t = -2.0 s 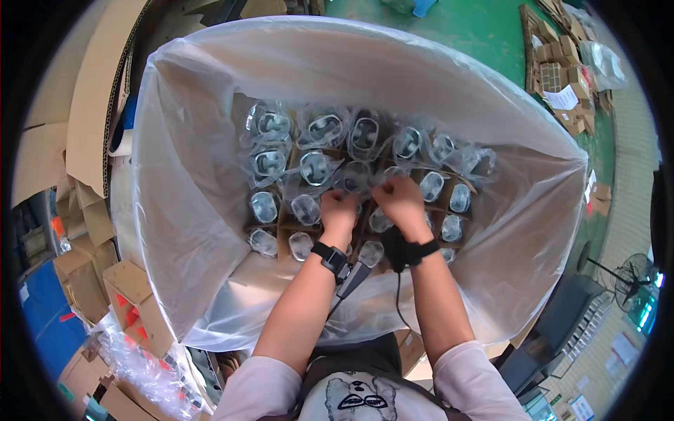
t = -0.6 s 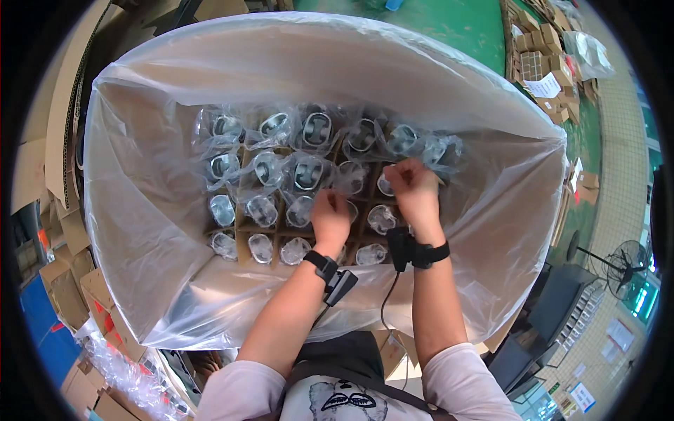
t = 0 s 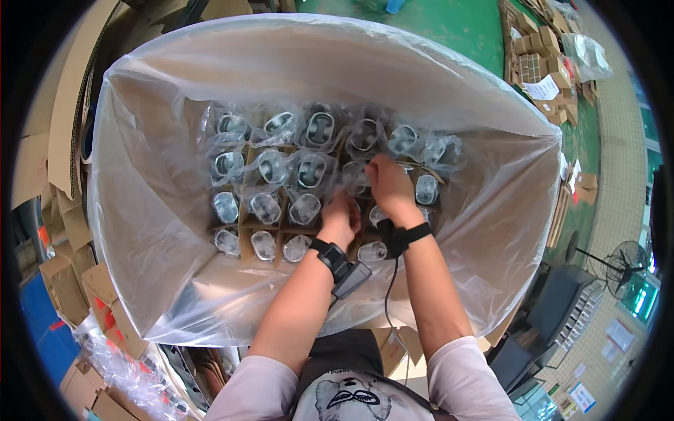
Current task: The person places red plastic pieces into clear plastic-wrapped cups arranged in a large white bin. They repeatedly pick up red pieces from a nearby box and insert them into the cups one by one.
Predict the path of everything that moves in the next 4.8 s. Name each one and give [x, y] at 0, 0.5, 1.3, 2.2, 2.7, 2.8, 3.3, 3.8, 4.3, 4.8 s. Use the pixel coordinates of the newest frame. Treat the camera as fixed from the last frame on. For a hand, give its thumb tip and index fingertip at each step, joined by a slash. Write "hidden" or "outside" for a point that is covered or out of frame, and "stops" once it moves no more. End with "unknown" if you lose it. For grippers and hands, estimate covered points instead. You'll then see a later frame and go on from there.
left hand: [345, 189]/[351, 202] [352, 196]/[354, 209] [396, 204]/[390, 195] [381, 194]/[373, 201] [376, 191]/[372, 191] [378, 194]/[374, 191] [417, 232]/[414, 203] [421, 217]/[419, 212] [423, 207]/[416, 212] [412, 212]/[409, 220]
right hand: [375, 164]/[379, 163] [399, 191]/[394, 188] [424, 202]/[423, 195] [389, 194]/[393, 190] [423, 176]/[423, 166] [434, 170]/[434, 161] [424, 190]/[427, 186] [446, 194]/[446, 190] [444, 193]/[445, 191] [432, 194]/[431, 169]

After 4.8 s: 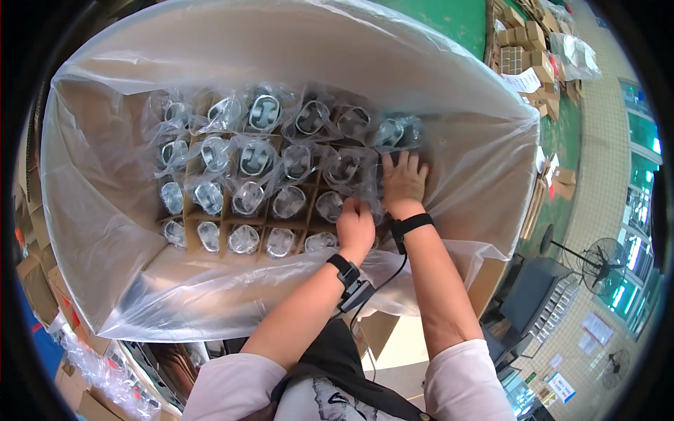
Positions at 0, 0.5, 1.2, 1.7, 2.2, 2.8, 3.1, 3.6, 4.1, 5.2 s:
left hand: [365, 203]/[362, 210] [372, 199]/[365, 212] [382, 212]/[376, 222] [355, 307]/[356, 297] [361, 216]/[363, 210] [364, 219]/[352, 214] [381, 237]/[369, 220] [367, 216]/[358, 214] [307, 216]/[307, 211] [322, 220]/[311, 200]
right hand: [390, 183]/[389, 156] [414, 173]/[411, 168] [397, 176]/[395, 167] [376, 216]/[375, 214] [383, 237]/[390, 233] [394, 231]/[392, 230] [380, 236]/[372, 228] [369, 227]/[368, 214] [329, 238]/[328, 227] [343, 232]/[342, 230]

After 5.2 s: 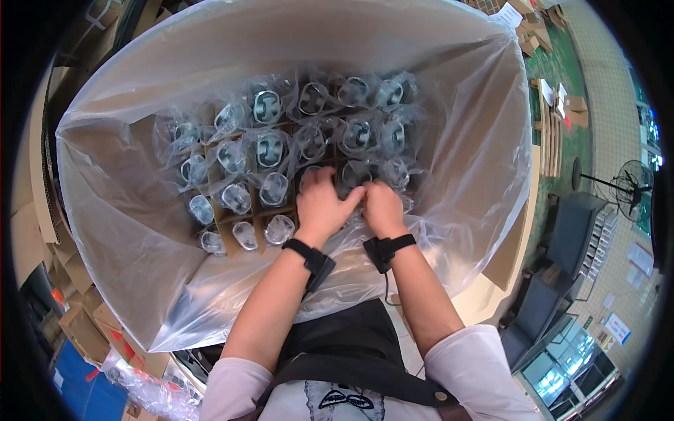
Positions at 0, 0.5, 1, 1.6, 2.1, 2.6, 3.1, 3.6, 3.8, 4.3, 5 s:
clear plastic cup bag: [274, 188] [274, 188] [274, 188] [274, 188] [274, 188] [274, 184] [272, 194] [265, 194] [273, 190] [261, 194] [261, 194]
left hand: [346, 189]/[330, 174] [330, 178]/[329, 177] [303, 193]/[298, 191] [308, 195]/[300, 193] [312, 195]/[298, 187] [256, 200]/[259, 196] [268, 203]/[269, 199] [262, 202]/[255, 202] [265, 205]/[257, 204] [243, 204]/[238, 200] [246, 216]/[241, 204]
right hand: [370, 197]/[368, 196] [363, 185]/[371, 159] [314, 195]/[315, 185] [317, 205]/[323, 192] [348, 168]/[347, 156] [270, 198]/[274, 198] [274, 194]/[277, 197] [277, 192]/[287, 190] [280, 175]/[285, 168] [273, 221]/[271, 220] [249, 225]/[253, 222]

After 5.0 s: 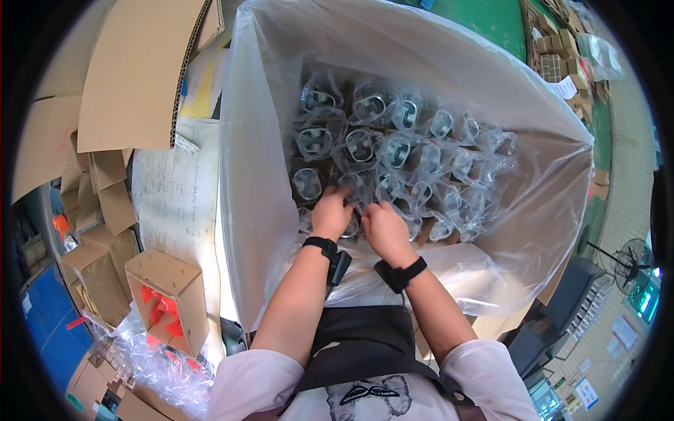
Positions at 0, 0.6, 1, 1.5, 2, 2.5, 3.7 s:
left hand: [349, 204]/[347, 191] [355, 194]/[344, 187] [335, 186]/[328, 177] [289, 208]/[296, 202] [313, 195]/[305, 183] [311, 202]/[306, 205] [303, 231]/[304, 230]
right hand: [364, 214]/[368, 212] [367, 187]/[368, 186] [366, 179]/[364, 173] [296, 201]/[298, 196] [309, 193]/[313, 187] [332, 190]/[332, 188] [327, 235]/[327, 237]

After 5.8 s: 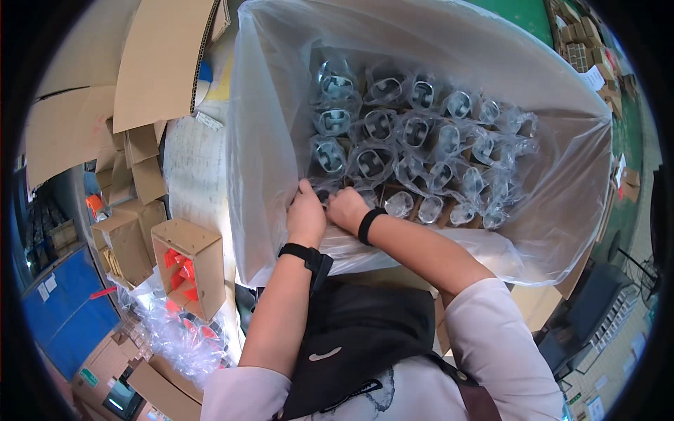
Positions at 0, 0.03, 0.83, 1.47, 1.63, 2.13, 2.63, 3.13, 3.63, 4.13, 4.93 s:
left hand: [315, 196]/[307, 194] [318, 197]/[310, 194] [383, 242]/[377, 236] [363, 220]/[361, 213] [359, 225]/[357, 221] [384, 241]/[368, 239] [393, 245]/[366, 228] [388, 239]/[360, 226] [400, 233]/[397, 229] [386, 203]/[376, 203] [430, 249]/[423, 241]
right hand: [333, 213]/[333, 208] [331, 214]/[332, 209] [372, 208]/[375, 208] [381, 208]/[389, 208] [370, 207]/[376, 203] [369, 209]/[367, 198] [366, 199]/[366, 197] [407, 208]/[410, 207] [408, 226]/[413, 224] [407, 219]/[409, 220] [437, 217]/[436, 215]

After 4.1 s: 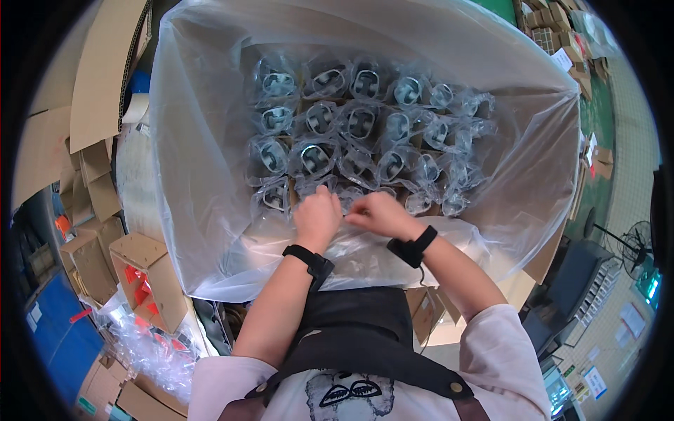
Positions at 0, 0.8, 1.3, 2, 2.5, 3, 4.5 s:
left hand: [334, 198]/[325, 199] [384, 242]/[377, 234] [392, 229]/[390, 219] [386, 234]/[383, 223] [418, 269]/[425, 234] [431, 297]/[429, 294] [431, 235]/[419, 225]
right hand: [358, 213]/[361, 213] [393, 207]/[391, 205] [400, 224]/[403, 223] [410, 213]/[411, 208] [440, 231]/[445, 226] [425, 211]/[424, 213] [439, 212]/[442, 206]

